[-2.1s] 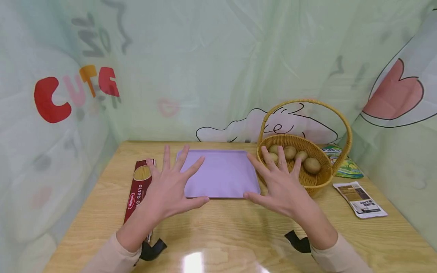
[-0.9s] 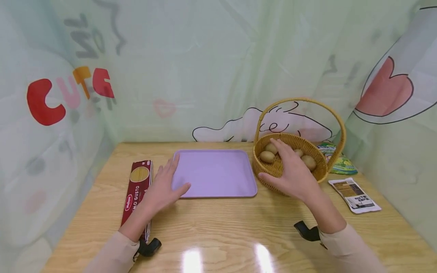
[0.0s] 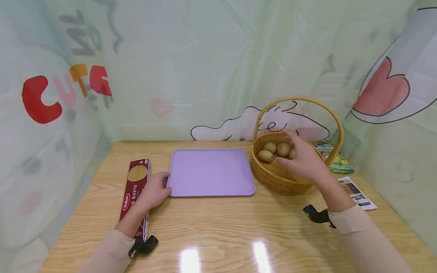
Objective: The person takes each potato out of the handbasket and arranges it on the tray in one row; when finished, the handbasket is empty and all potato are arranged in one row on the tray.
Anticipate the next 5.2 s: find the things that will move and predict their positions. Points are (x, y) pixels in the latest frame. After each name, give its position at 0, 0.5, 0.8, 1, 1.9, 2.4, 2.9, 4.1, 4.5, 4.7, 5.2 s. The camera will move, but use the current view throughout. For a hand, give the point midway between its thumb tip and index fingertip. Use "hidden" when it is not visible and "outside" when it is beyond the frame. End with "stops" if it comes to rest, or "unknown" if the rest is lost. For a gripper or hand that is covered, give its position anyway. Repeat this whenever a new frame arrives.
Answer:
right hand: (288, 143) (287, 137) (286, 136) (286, 137) (277, 140) (275, 145) (274, 152) (270, 156) (271, 157) (274, 156) (277, 150)

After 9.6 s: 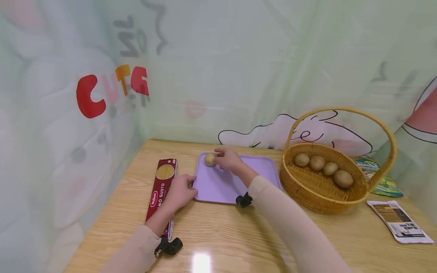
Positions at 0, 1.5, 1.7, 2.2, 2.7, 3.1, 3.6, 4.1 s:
dark red spaghetti box: (161, 196) (154, 196) (152, 196) (151, 196) stops
right hand: (224, 155) (307, 144) (313, 144) (317, 144) unknown

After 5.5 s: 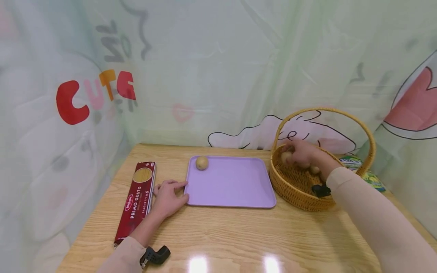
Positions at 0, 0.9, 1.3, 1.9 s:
small light-brown potato: (287, 158) (289, 155) (275, 154) (247, 157)
right hand: (293, 155) (295, 153) (281, 153) (256, 155)

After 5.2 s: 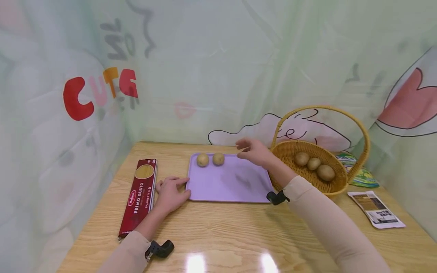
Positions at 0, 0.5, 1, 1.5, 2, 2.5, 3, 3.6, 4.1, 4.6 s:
small brown potato: (302, 159) (302, 159) (302, 159) (302, 159) (302, 159) (301, 157) (298, 160) (292, 158) (293, 157) (293, 152)
right hand: (246, 150) (263, 147) (282, 145) (291, 141) (302, 142) (307, 154) (304, 157) (299, 156) (298, 155) (298, 145)

